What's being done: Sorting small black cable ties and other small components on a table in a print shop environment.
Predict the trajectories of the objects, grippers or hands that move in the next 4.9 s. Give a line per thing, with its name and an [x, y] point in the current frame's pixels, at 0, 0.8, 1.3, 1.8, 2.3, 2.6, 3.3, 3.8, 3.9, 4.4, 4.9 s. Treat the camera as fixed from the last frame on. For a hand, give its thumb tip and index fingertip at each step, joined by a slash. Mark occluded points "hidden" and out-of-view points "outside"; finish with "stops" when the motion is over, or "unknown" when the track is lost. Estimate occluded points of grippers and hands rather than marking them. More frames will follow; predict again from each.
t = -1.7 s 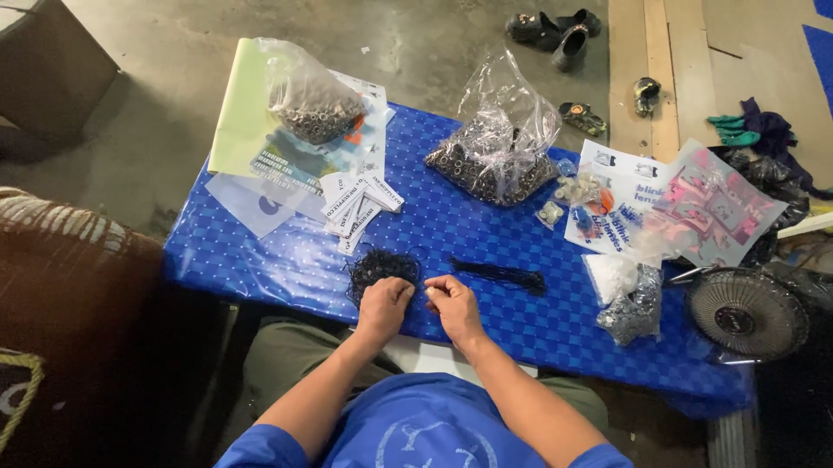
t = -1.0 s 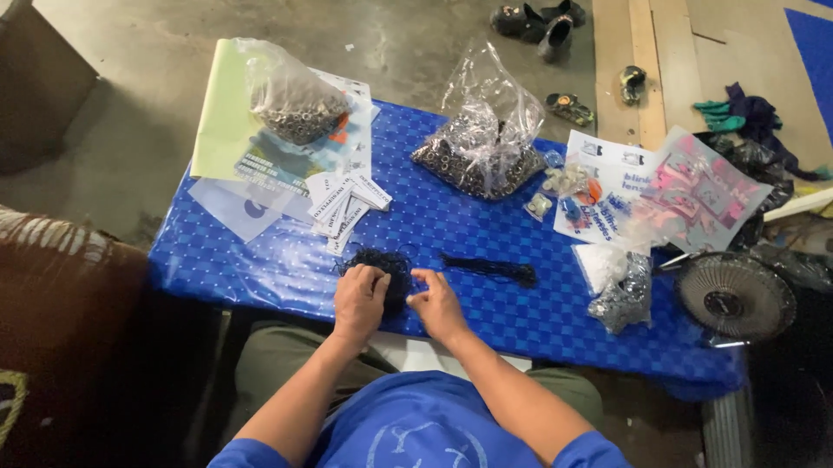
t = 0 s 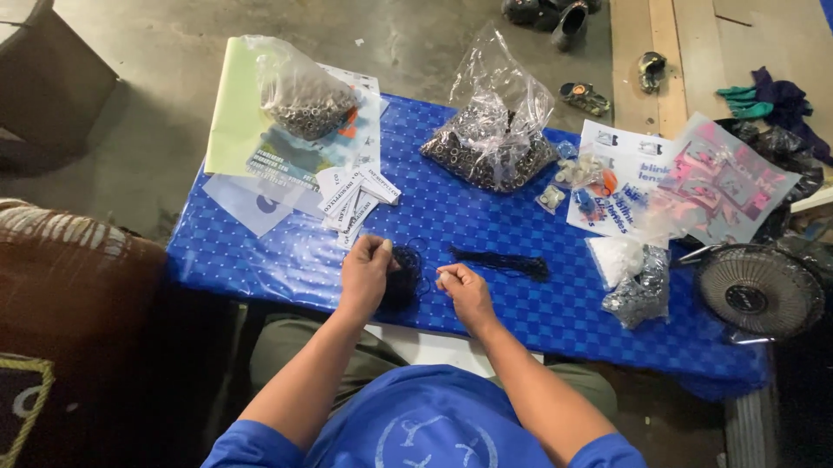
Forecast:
single thin black tie: hidden hidden hidden [420, 273] [458, 294] [468, 288] [492, 289] [498, 290] [499, 291] [502, 279] hidden
left hand: [387, 244]/[392, 248] [381, 249]/[380, 250] [380, 259]/[375, 254] [407, 276]/[411, 273] [414, 282]/[410, 285] [424, 275]/[412, 278] [437, 287]/[433, 280] [457, 308]/[461, 285] [461, 310]/[459, 285] [473, 301]/[458, 269] [472, 303]/[455, 267]
right hand: [443, 275]/[436, 275] [397, 277]/[398, 274] [415, 276]/[412, 281] [431, 266]/[428, 261] [503, 299]/[502, 296] [519, 296]/[518, 293] [546, 309]/[544, 300] [537, 324]/[534, 305] [539, 325]/[537, 307] [532, 310]/[544, 292] [534, 310]/[548, 289]

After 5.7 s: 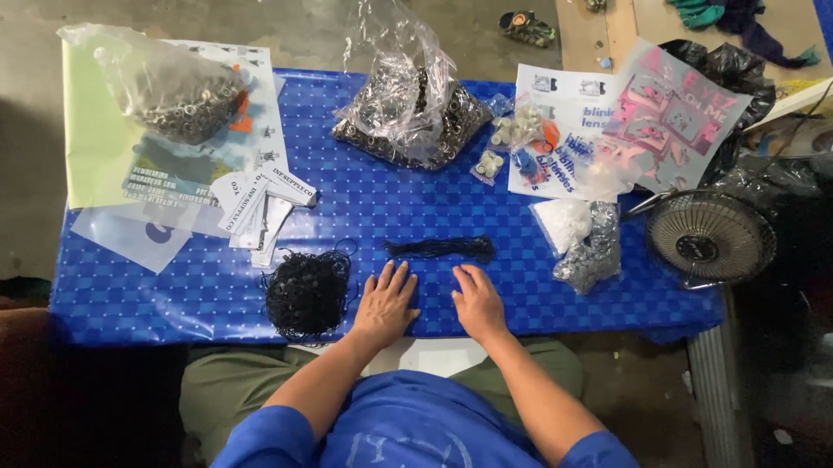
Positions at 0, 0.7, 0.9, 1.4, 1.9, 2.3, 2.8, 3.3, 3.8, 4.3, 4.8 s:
tangled clump of black ties: [308, 292] [308, 292] [308, 292] [309, 283] [315, 279] [322, 267] [321, 262] [320, 265] [312, 270] stops
left hand: [416, 313]/[414, 278] [418, 307]/[414, 274] [407, 314]/[411, 284] [331, 313]/[299, 276] [305, 265]/[289, 259] [291, 293]/[285, 285] [341, 306]/[339, 306] [313, 295]/[314, 300] [306, 290]/[315, 292] [312, 282]/[320, 287] [329, 275]/[332, 263]
right hand: [455, 290]/[455, 268] [471, 292]/[470, 272] [465, 303]/[469, 278] [448, 312]/[463, 285] [444, 316]/[462, 288] [444, 316]/[462, 288] [439, 316]/[459, 287] [441, 317]/[461, 288] [376, 303]/[372, 285] [330, 287]/[323, 282] [323, 266]/[320, 263]

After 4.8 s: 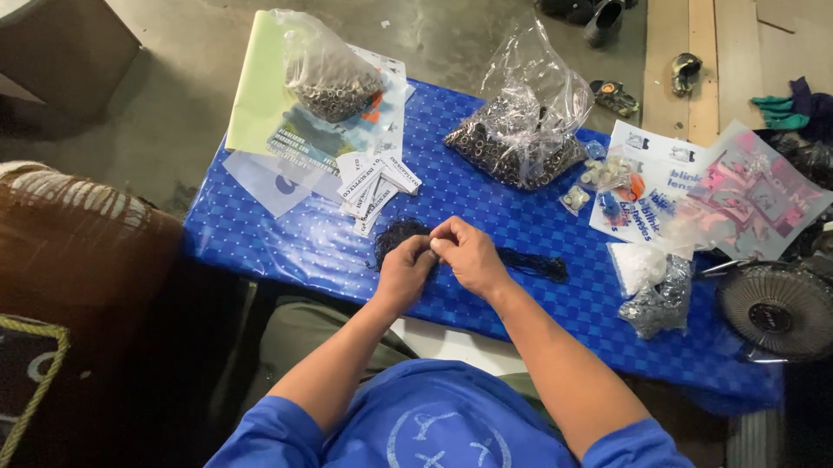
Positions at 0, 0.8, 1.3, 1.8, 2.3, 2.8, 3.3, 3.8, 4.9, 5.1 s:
single thin black tie: hidden [460, 276] [492, 297] [503, 291] [507, 292] [514, 276] hidden hidden hidden hidden
left hand: [434, 253]/[438, 244] [444, 271]/[443, 268] [453, 298]/[450, 299] [446, 283]/[451, 267] [469, 309]/[464, 279] [484, 296]/[470, 263] [492, 294]/[482, 256] stops
right hand: [436, 242]/[433, 239] [477, 271]/[474, 275] [533, 314]/[527, 311] [555, 318]/[557, 302] [531, 322]/[543, 305] [536, 310]/[554, 294] [539, 304]/[558, 284] [539, 301]/[558, 280] [542, 288]/[552, 261] [545, 288]/[569, 262]

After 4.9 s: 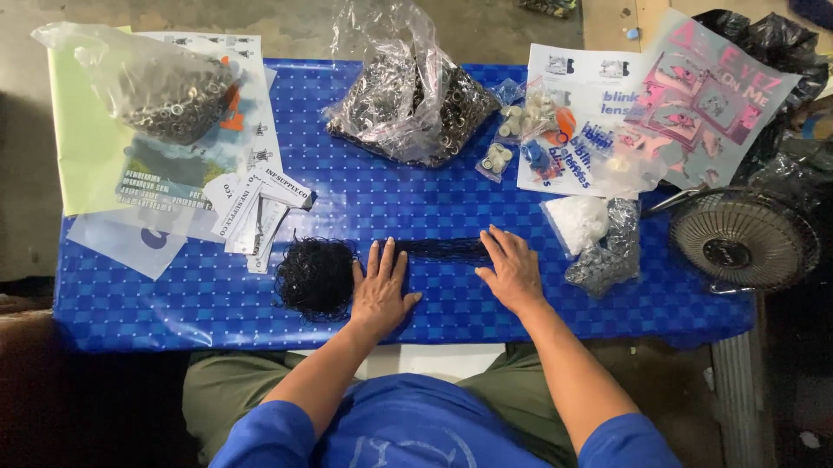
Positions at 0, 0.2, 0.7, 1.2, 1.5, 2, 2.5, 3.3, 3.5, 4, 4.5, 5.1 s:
tangled clump of black ties: [318, 277] [318, 277] [318, 277] [318, 277] [318, 277] [318, 277] [317, 276] [305, 292] [303, 296] [292, 307] [298, 301] [272, 322]
left hand: [420, 295]/[403, 255] [417, 296]/[401, 255] [390, 321]/[388, 294] [325, 323]/[310, 311] [317, 315]/[287, 290] [309, 303]/[282, 281] [294, 298]/[293, 294] [306, 291]/[306, 283] [311, 284]/[317, 281] [287, 288]/[295, 284] [288, 305]/[281, 289] [319, 287]/[266, 256]
right hand: [478, 267]/[483, 233] [478, 269]/[498, 233] [462, 300]/[475, 272] [453, 307]/[470, 278] [453, 319]/[468, 289] [449, 321]/[465, 290] [450, 322]/[465, 290] [351, 312]/[348, 298] [316, 308]/[314, 291] [303, 284]/[303, 283] [288, 282]/[279, 279] [278, 290]/[270, 292]

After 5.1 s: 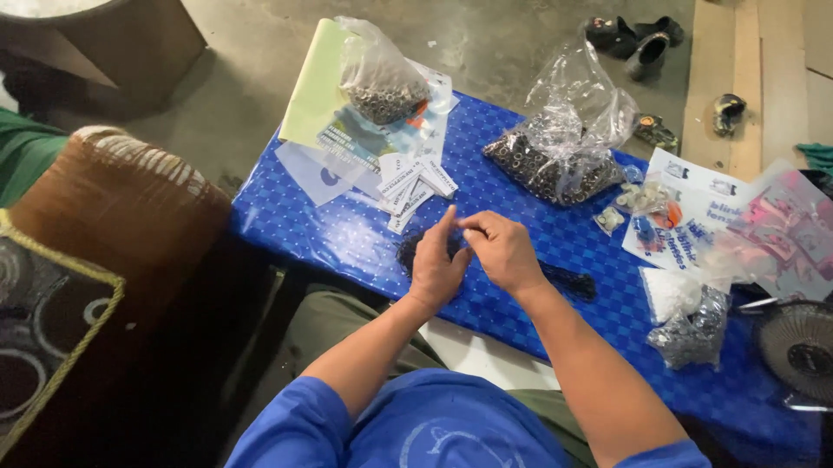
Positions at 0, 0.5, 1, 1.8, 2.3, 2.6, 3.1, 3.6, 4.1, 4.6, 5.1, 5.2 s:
single thin black tie: hidden [464, 244] [476, 224] [530, 300] [531, 306] [535, 305] [533, 306] [534, 307] [539, 293] hidden hidden hidden
left hand: [468, 250]/[450, 208] [444, 251]/[442, 249] [431, 256]/[430, 241] [486, 295]/[483, 290] [484, 288]/[483, 284] [490, 311]/[497, 287] [493, 319]/[493, 294] [496, 320]/[493, 293] [505, 310]/[498, 279] [513, 300]/[505, 267] [504, 314]/[507, 277] [492, 323]/[501, 294]
right hand: [467, 226]/[460, 226] [482, 220]/[482, 226] [519, 192]/[515, 202] [579, 316]/[576, 311] [573, 328]/[572, 321] [569, 332]/[576, 317] [561, 321]/[580, 306] [562, 346]/[571, 327] [563, 329]/[580, 313] [563, 322]/[582, 303] [561, 337]/[587, 314] [559, 337]/[585, 315]

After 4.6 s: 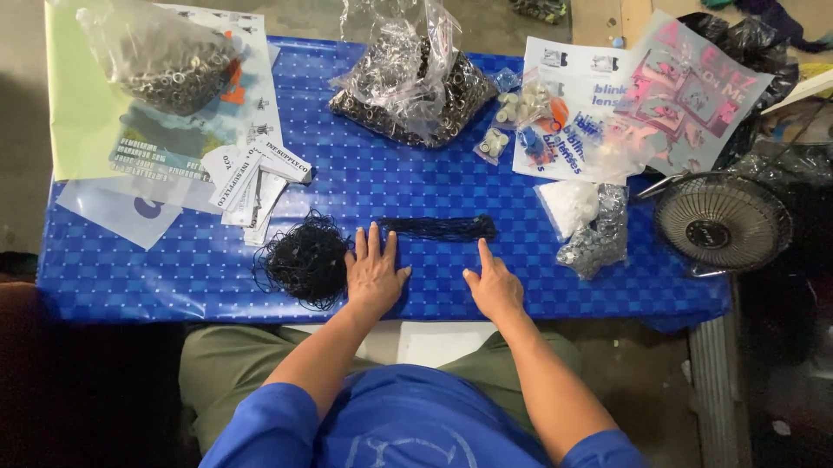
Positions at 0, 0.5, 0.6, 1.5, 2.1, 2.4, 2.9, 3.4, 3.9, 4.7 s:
tangled clump of black ties: [307, 261] [307, 261] [307, 261] [303, 260] [298, 259] [300, 256] [286, 264] [298, 253] stops
single thin black tie: hidden hidden hidden hidden hidden hidden hidden [361, 262] [417, 269] [437, 267]
left hand: [408, 270]/[391, 235] [404, 288]/[395, 247] [395, 300]/[395, 266] [301, 267]/[302, 259] [295, 253]/[295, 251] [284, 251]/[282, 245] [329, 283]/[300, 244] [319, 265]/[317, 267] [368, 274]/[366, 271] [374, 279]/[389, 258]
right hand: [467, 271]/[483, 242] [468, 289]/[489, 254] [467, 289]/[488, 256] [462, 285]/[480, 259] [323, 276]/[327, 258] [337, 263]/[335, 263] [347, 284]/[345, 280] [403, 253]/[401, 248] [468, 271]/[467, 269] [485, 292]/[483, 276]

